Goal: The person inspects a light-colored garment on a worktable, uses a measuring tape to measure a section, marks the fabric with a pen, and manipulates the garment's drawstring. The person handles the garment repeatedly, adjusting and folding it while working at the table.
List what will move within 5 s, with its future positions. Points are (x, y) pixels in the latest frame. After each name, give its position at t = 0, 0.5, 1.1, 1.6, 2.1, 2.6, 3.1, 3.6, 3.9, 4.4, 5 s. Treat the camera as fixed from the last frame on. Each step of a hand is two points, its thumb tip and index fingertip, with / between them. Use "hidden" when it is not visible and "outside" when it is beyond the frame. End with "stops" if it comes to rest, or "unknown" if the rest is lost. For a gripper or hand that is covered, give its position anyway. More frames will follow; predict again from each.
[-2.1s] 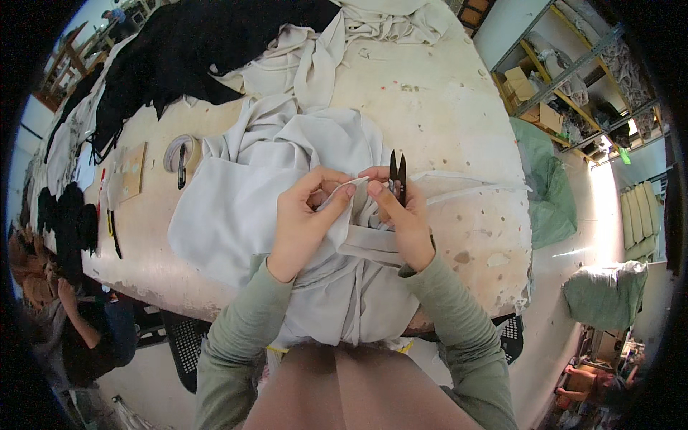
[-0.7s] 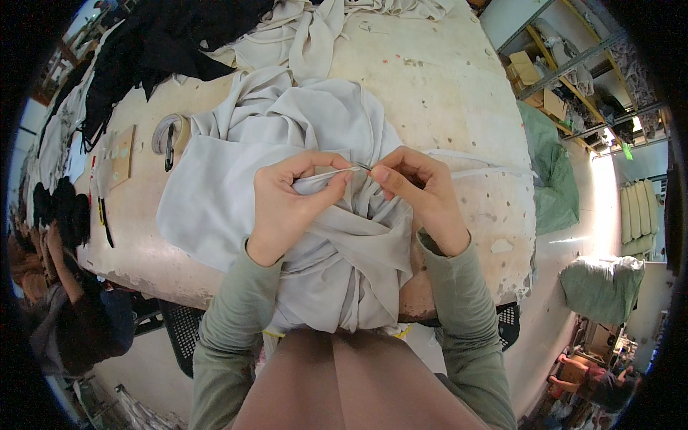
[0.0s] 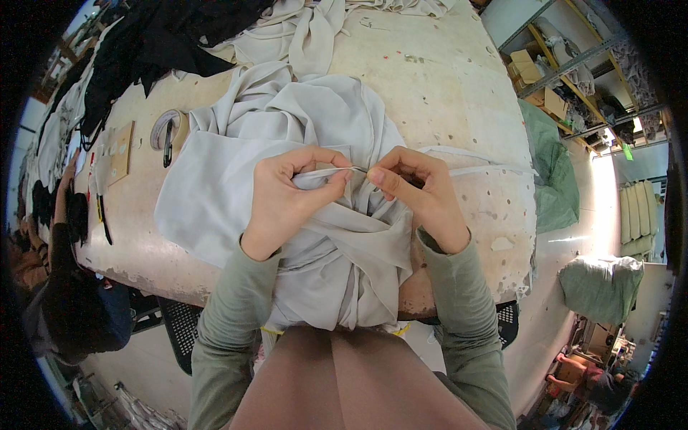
light gray drawstring garment: (306, 204) (305, 205) (305, 207) (307, 206) (307, 208) (304, 209) (304, 211) (306, 209) (307, 200) (290, 183) (287, 192)
black thread snips: (364, 171) (362, 170) (361, 169) (361, 170) (360, 171) (362, 172) (360, 172) (376, 155) (407, 164) (401, 159) (464, 105)
left hand: (344, 175)/(343, 165) (343, 175)/(341, 165) (346, 172)/(341, 162) (343, 174)/(340, 165) (341, 178)/(339, 167) (342, 178)/(341, 168) (342, 178)/(341, 168) (343, 177)/(341, 167) (360, 175)/(354, 170) (364, 178)/(365, 172) (354, 169)/(359, 172)
right hand: (372, 175)/(374, 180) (370, 173)/(374, 182) (369, 172)/(372, 181) (369, 174)/(373, 181) (370, 174)/(374, 183) (370, 173)/(375, 184) (370, 174)/(374, 183) (375, 162)/(376, 166) (370, 168)/(370, 167) (376, 158)/(370, 159) (393, 139)/(387, 134)

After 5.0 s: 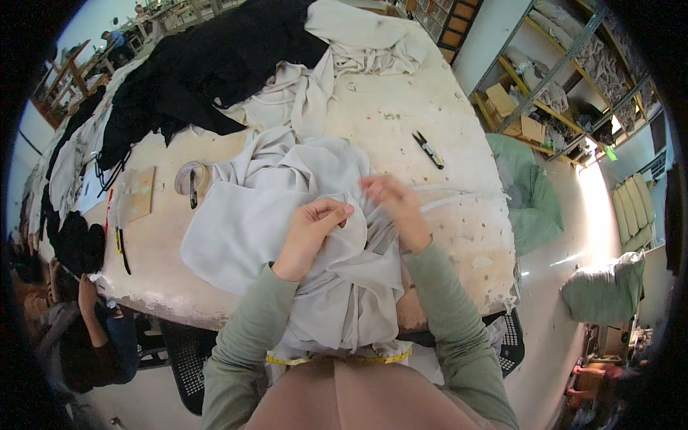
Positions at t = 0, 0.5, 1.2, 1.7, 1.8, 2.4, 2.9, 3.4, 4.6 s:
light gray drawstring garment: (296, 231) (316, 240) (306, 233) (319, 244) (321, 245) (320, 244) (324, 227) (345, 247) (354, 238)
left hand: (348, 211)/(352, 214) (319, 198)/(334, 191) (317, 186)/(320, 181) (344, 203)/(344, 198) (346, 206)/(346, 201) (346, 207)/(346, 209) (372, 248)/(374, 214) (273, 275)/(286, 265) (323, 291)/(330, 290)
right hand: (377, 186)/(373, 182) (450, 173)/(439, 176) (347, 219)/(340, 219) (360, 204)/(355, 203) (360, 204)/(354, 201) (360, 204)/(353, 202) (458, 166)/(455, 160) (575, 193)/(571, 189) (392, 289)/(383, 279)

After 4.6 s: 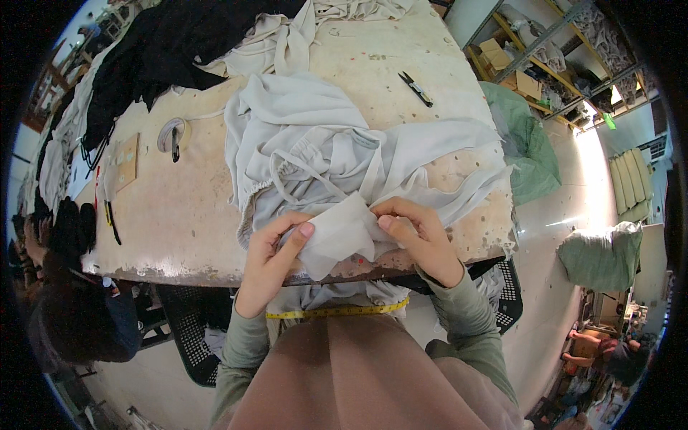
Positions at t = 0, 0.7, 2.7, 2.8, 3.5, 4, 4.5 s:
light gray drawstring garment: (339, 172) (322, 200) (320, 195) (320, 195) (325, 190) stops
soft measuring tape: (338, 311) (338, 311) (337, 282) (337, 282) (369, 223) (359, 236) (357, 235)
left hand: (307, 228)/(316, 228) (314, 249)/(312, 243) (307, 296)/(304, 288) (312, 295)/(308, 288) (323, 245)/(311, 234) (324, 245)/(312, 232) (332, 252)/(314, 230)
right hand: (381, 223)/(372, 215) (355, 289)/(362, 285) (356, 291)/(340, 252) (353, 290)/(339, 256) (364, 227)/(357, 220) (359, 233)/(361, 233) (358, 232)/(361, 230)

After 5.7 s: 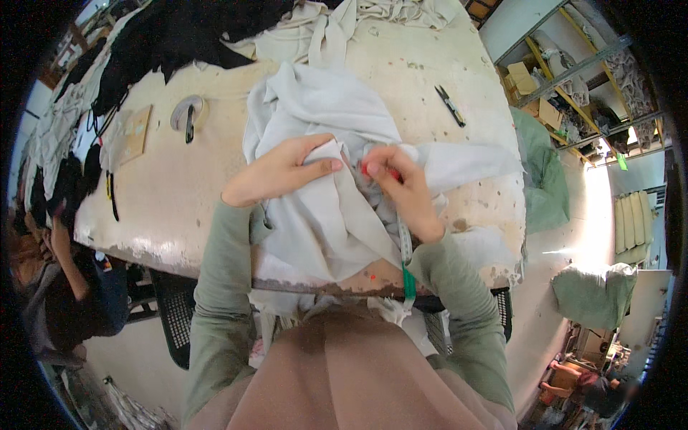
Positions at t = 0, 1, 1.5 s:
soft measuring tape: (403, 231) (376, 172) (368, 179)
right hand: (372, 165)/(363, 165) (345, 204)/(354, 190) (353, 201)/(358, 209)

